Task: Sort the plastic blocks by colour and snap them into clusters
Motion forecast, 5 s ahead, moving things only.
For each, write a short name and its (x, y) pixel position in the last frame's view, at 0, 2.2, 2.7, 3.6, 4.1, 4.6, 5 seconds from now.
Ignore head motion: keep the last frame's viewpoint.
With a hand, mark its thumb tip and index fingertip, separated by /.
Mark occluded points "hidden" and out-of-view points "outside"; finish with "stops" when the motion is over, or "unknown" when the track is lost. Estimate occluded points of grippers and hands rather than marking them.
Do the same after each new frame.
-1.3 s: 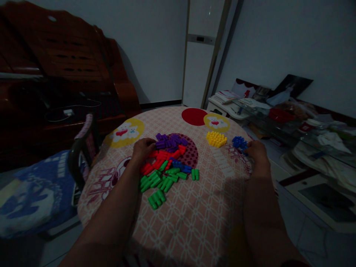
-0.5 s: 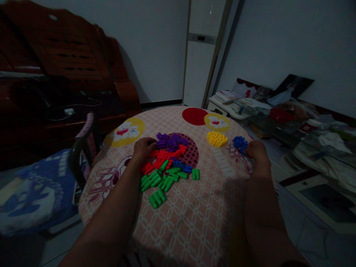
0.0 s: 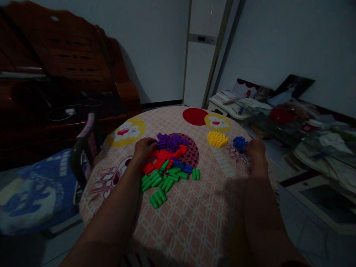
blue plastic block: (187, 169) (187, 169) (186, 167) (257, 144) hidden hidden hidden
left hand: (155, 145)/(156, 142) (155, 144)/(157, 142) (155, 145)/(158, 142) (152, 143)/(154, 141) (152, 143)/(155, 142) (152, 143)/(155, 142) (142, 140)/(146, 138)

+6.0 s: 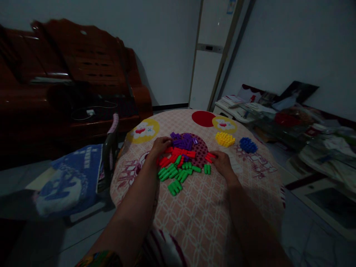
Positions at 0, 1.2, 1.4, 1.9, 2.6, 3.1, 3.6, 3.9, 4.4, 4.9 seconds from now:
red plastic block: (210, 157) (227, 149) (226, 151) (226, 151) (226, 151) (226, 151) (226, 151) hidden hidden hidden
red plastic block: (191, 154) (191, 154) (191, 154) (205, 152) (232, 150) (231, 151) (231, 151) hidden hidden hidden
red plastic block: hidden hidden hidden hidden hidden hidden (184, 162) (206, 152) (230, 151) (231, 152)
right hand: (211, 158)/(208, 155) (224, 149)/(222, 145) (197, 151)/(193, 153) (205, 154)/(205, 152) (232, 151)/(232, 152) (233, 147)/(231, 145) (181, 166)/(177, 156) (207, 154)/(205, 147) (234, 152)/(230, 147) (234, 153)/(229, 147)

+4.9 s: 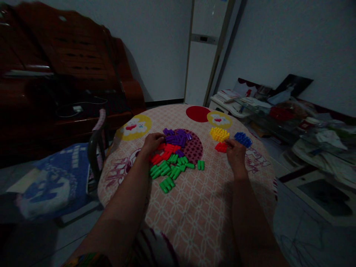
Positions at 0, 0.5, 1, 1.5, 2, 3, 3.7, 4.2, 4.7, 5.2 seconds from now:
red plastic block: hidden hidden hidden hidden hidden (212, 141) (223, 149) hidden hidden hidden
red plastic block: hidden hidden hidden hidden hidden hidden (171, 149) (175, 149) (187, 149) (232, 145)
left hand: (163, 139)/(165, 137) (163, 139)/(165, 137) (163, 139)/(166, 137) (164, 139)/(166, 138) (164, 150)/(165, 148) (187, 139)/(181, 143) (161, 147)/(162, 147) (172, 151)/(171, 148) (188, 144)/(184, 146) (173, 138)/(170, 140)
right hand: (228, 148)/(223, 142) (228, 148)/(223, 145) (227, 149)/(223, 148) (219, 145)/(216, 143) (185, 159)/(180, 155) (216, 142)/(213, 142) (225, 150)/(223, 149) (213, 147)/(213, 149) (192, 153)/(187, 147) (237, 147)/(234, 144)

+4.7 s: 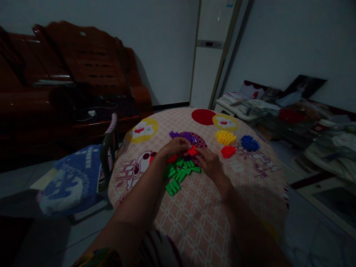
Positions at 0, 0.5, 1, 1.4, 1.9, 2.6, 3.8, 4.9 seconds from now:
red plastic block: (192, 151) (239, 149) (235, 154) hidden hidden hidden hidden hidden
red plastic block: hidden hidden (154, 161) (154, 161) (160, 160) (191, 153) (235, 152) hidden
left hand: (194, 147)/(190, 149) (179, 140)/(176, 143) (165, 146)/(164, 146) (158, 149)/(155, 151) (161, 160)/(165, 156) (196, 149)/(191, 150) (174, 147)/(172, 148) (178, 158)/(177, 154)
right hand: (197, 156)/(192, 150) (244, 150)/(240, 148) (239, 154)/(234, 152) (240, 151)/(237, 147) (233, 149)/(230, 147) (195, 156)/(191, 153) (239, 147)/(237, 150) (217, 147)/(216, 152)

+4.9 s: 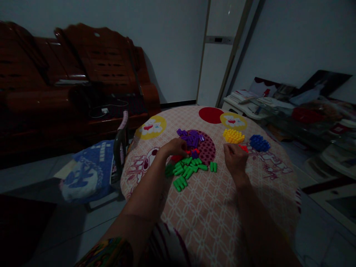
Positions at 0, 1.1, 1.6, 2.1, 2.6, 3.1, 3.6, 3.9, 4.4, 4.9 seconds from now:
red plastic block: (186, 152) (241, 154) (240, 155) hidden hidden hidden hidden hidden hidden hidden
red plastic block: (176, 157) (176, 157) (178, 157) (191, 148) (204, 147) (250, 147) (247, 155) (246, 154) hidden hidden
red plastic block: (196, 151) (196, 151) (196, 151) (196, 151) (196, 151) (196, 151) (196, 151) (196, 151) (197, 150) (204, 145)
left hand: (185, 155)/(184, 151) (178, 148)/(177, 147) (178, 158)/(176, 155) (188, 148)/(190, 145) (200, 151)/(200, 144) (194, 141)/(195, 134) (188, 138)/(186, 134) (189, 142)/(188, 139) (200, 154)/(197, 149) (206, 146)/(206, 142)
right hand: (226, 145)/(224, 150) (241, 155)/(240, 158) (239, 158)/(238, 160) (221, 150)/(220, 151) (204, 152)/(203, 149) (254, 149)/(251, 145) (250, 158)/(245, 156) (251, 156)/(248, 152) (245, 149)/(240, 147) (212, 152)/(210, 146)

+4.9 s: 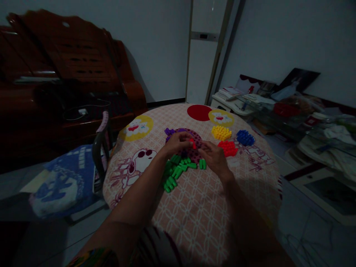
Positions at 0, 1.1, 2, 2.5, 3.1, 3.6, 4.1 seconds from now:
red plastic block: (192, 143) (233, 152) hidden hidden hidden hidden hidden
green plastic block: (192, 165) (192, 165) (193, 164) (251, 140) (247, 149) stops
left hand: (194, 144)/(194, 141) (180, 138)/(180, 138) (181, 148)/(180, 151) stops
right hand: (200, 150)/(198, 144) (236, 156)/(233, 158) (192, 166)/(193, 164) (250, 143)/(252, 137) (247, 150)/(248, 150) (221, 145)/(218, 146) (202, 163)/(202, 165)

